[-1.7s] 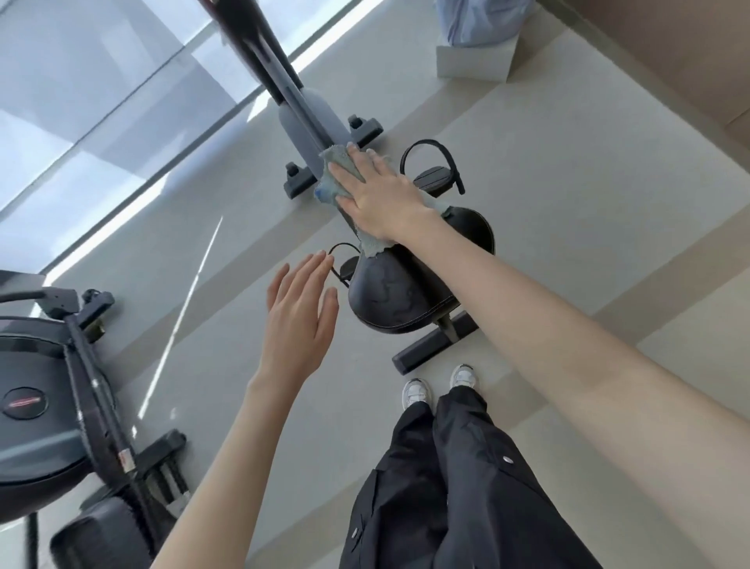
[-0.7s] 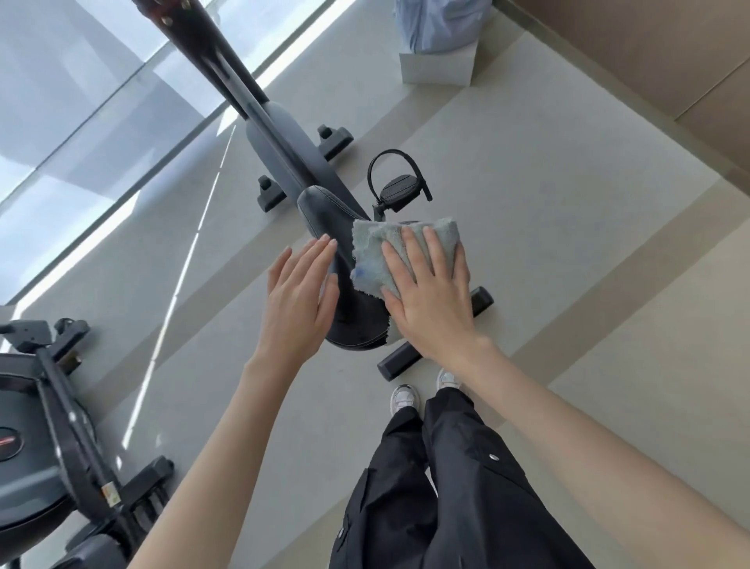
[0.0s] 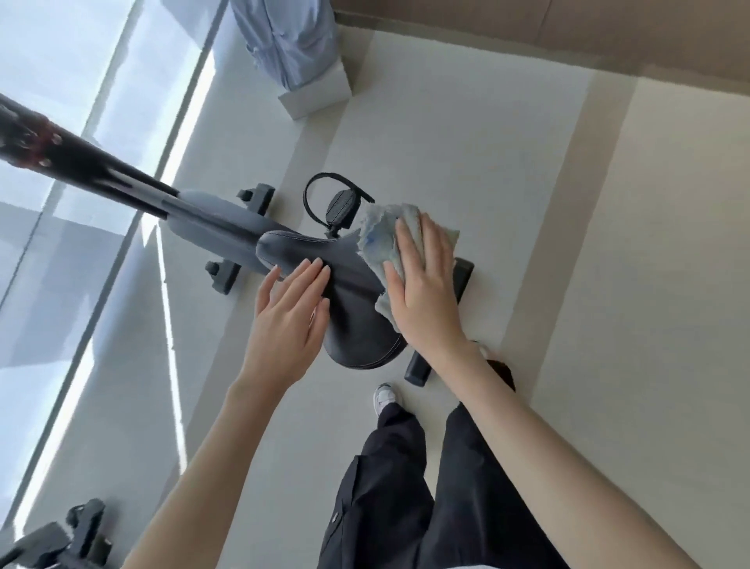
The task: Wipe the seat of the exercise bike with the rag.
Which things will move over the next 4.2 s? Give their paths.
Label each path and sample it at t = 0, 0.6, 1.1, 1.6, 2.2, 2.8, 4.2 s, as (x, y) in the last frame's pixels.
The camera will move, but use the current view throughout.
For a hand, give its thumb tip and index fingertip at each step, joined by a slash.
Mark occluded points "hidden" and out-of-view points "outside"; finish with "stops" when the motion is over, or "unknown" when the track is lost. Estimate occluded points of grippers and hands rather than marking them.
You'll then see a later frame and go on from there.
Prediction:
light blue-gray rag: (396, 252) (391, 306) (397, 286) (367, 292) (368, 302) (352, 322) (373, 336)
left hand: (323, 293)/(324, 269) (317, 298)/(327, 266) (318, 296)/(328, 263) (241, 276)/(255, 243) (247, 286)/(269, 250) (253, 287)/(278, 254) (303, 306)/(327, 273)
right hand: (391, 259)/(402, 224) (377, 328)/(403, 293) (396, 292)/(420, 257) (328, 287)/(345, 243) (351, 306)/(380, 275) (341, 343)/(353, 309) (355, 344)/(391, 330)

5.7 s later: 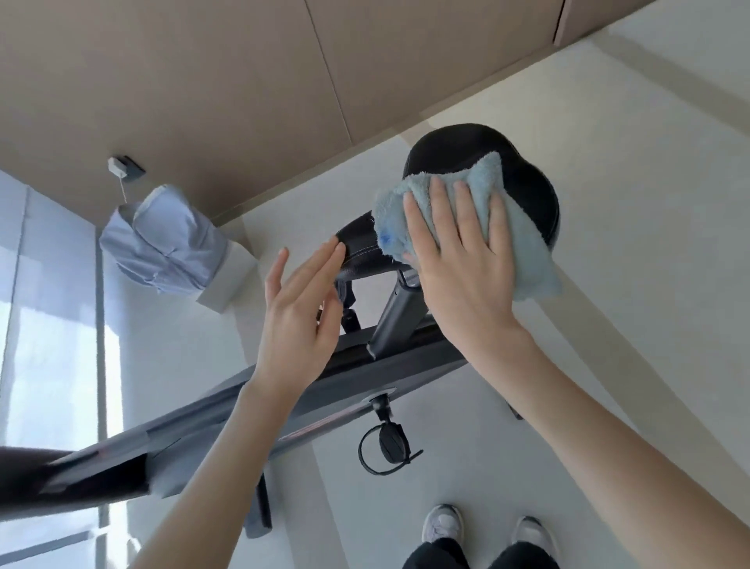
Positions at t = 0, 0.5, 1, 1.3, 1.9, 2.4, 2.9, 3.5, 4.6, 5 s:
light blue-gray rag: (462, 225) (385, 241) (477, 240) (498, 247) (380, 230) (499, 217) (458, 178) (468, 164) (401, 208) (377, 235)
left hand: (325, 288)/(338, 246) (290, 317)/(277, 272) (346, 292)/(339, 244) (349, 300)/(342, 249) (322, 325)/(286, 269) (396, 274)/(381, 230) (391, 247)/(390, 231) (400, 236)/(394, 219) (288, 300)/(279, 273) (294, 285)/(284, 258)
right hand: (428, 233)/(421, 191) (365, 253)/(319, 236) (503, 269)/(451, 240) (507, 275)/(478, 236) (342, 268)/(322, 229) (492, 246)/(482, 201) (436, 176)/(424, 145) (464, 140)/(462, 110) (338, 211)/(374, 231) (376, 278)/(321, 244)

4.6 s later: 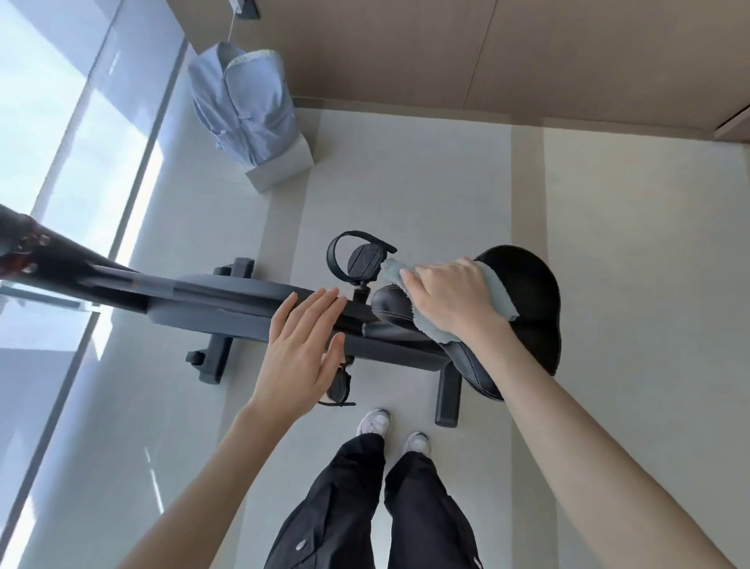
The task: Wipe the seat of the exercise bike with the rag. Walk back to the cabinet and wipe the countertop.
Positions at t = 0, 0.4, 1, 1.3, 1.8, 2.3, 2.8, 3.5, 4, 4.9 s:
light blue-gray rag: (451, 296) (422, 304) (505, 336) (514, 370) outside hidden hidden hidden hidden hidden
left hand: (337, 327)/(340, 297) (347, 327)/(350, 294) (436, 354)/(430, 315) (446, 361)/(440, 320) outside unknown
right hand: (407, 268)/(423, 295) (402, 331)/(380, 286) (485, 353)/(500, 319) (507, 412)/(519, 366) outside unknown

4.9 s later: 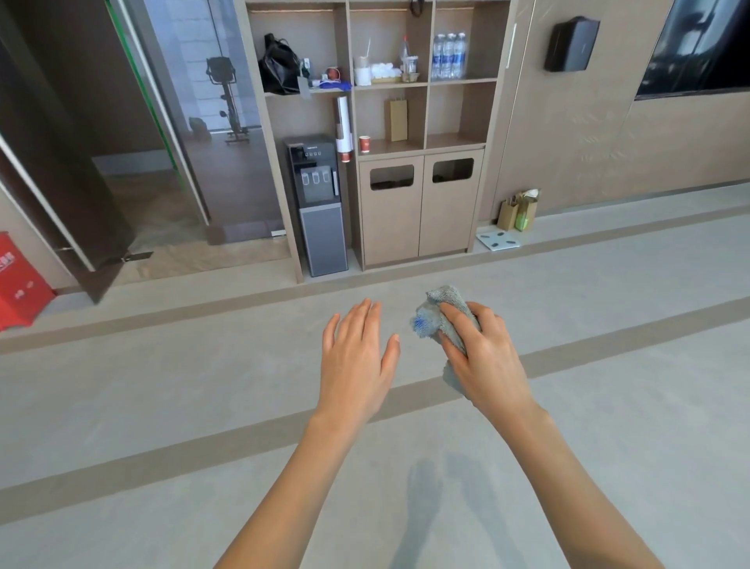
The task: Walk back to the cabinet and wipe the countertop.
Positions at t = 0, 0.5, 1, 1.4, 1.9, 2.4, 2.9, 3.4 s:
light blue-gray rag: (443, 320) (433, 201) (418, 166) (408, 144) (407, 130) (400, 130) (390, 133) (387, 148)
left hand: (390, 334)/(373, 303) (408, 207)/(397, 194) (399, 170)/(391, 163) (394, 146)/(388, 140) (397, 132)/(391, 128) (389, 133)/(384, 130) (382, 131)/(376, 133) (381, 138)/(375, 138)
right hand: (441, 334)/(445, 305) (434, 208)/(436, 193) (418, 171)/(419, 161) (407, 147)/(409, 139) (407, 134)/(408, 128) (401, 133)/(400, 127) (390, 137)/(389, 132) (384, 147)/(383, 150)

